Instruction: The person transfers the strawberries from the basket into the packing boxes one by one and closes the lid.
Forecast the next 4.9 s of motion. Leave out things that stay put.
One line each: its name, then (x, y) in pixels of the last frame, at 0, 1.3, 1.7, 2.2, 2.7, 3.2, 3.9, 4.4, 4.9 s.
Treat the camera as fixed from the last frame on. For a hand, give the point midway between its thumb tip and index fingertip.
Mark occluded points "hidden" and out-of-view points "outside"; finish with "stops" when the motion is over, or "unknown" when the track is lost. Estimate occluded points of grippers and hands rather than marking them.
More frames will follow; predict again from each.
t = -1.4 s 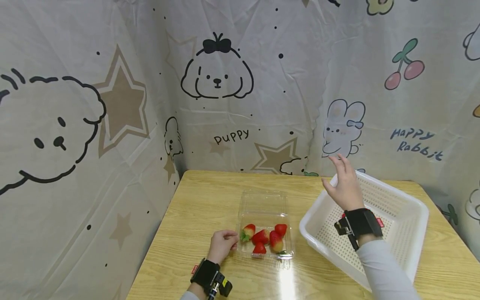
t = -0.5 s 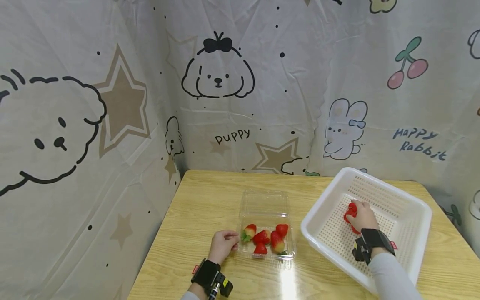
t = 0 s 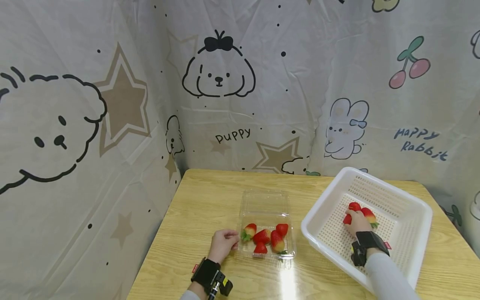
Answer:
red strawberry with thin stem: (348, 219) (344, 184) (312, 179) (276, 200) (267, 223) (268, 228) stops
right hand: (338, 216) (332, 182) (302, 177) (266, 198) (257, 221) (258, 226) (259, 224) (262, 211) (311, 170)

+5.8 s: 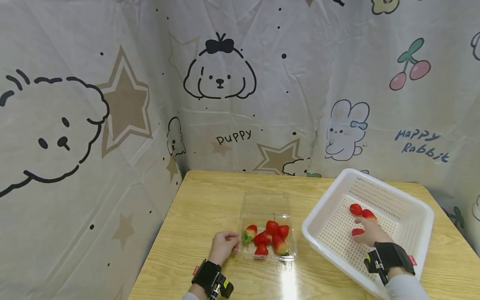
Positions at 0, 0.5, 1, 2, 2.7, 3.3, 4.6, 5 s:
small red strawberry: (358, 233) (355, 235) (356, 235) (344, 195) (287, 190) (258, 232) (255, 247) (253, 249)
right hand: (344, 226) (344, 232) (343, 233) (331, 193) (277, 191) (247, 229) (244, 246) (246, 236)

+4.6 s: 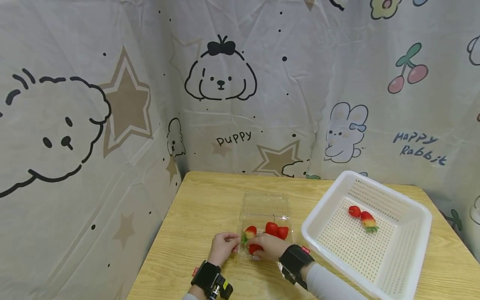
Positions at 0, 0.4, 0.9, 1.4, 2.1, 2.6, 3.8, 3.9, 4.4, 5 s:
large red-yellow strawberry with leaves: (368, 221) (368, 221) (368, 221) (368, 221) (365, 217) (367, 221) (340, 175) (329, 174) (279, 194) (260, 221)
right hand: (244, 247) (245, 237) (290, 173) (351, 176) (353, 215) (355, 219) (325, 172) (316, 172) (268, 193) (250, 220)

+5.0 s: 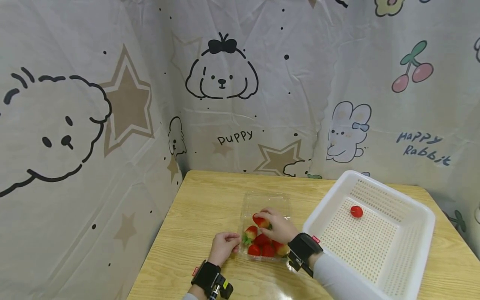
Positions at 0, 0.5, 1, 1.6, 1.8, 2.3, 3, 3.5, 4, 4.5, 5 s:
large red-yellow strawberry with leaves: (262, 221) (258, 230) stops
small red strawberry: (356, 212) (356, 212) (356, 212) (356, 212) (356, 212) (356, 212) (356, 212) (354, 211) (355, 214) (356, 197) (324, 172)
right hand: (251, 220) (249, 227) (247, 230) (248, 227) (253, 208) (309, 165) (342, 193) (342, 208) (345, 211) (344, 194) (315, 172)

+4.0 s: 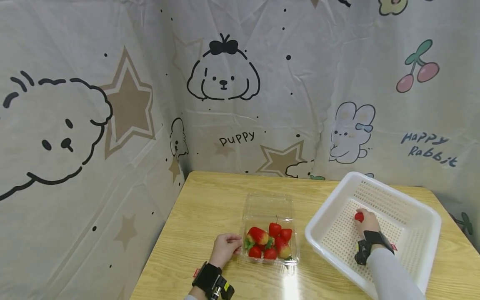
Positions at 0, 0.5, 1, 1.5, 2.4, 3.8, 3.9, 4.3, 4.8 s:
small red strawberry: (359, 217) (360, 199) (327, 174) (291, 206) (281, 251) stops
right hand: (348, 213) (347, 196) (318, 174) (282, 205) (271, 248) (277, 181) (279, 182) (279, 193) (278, 200)

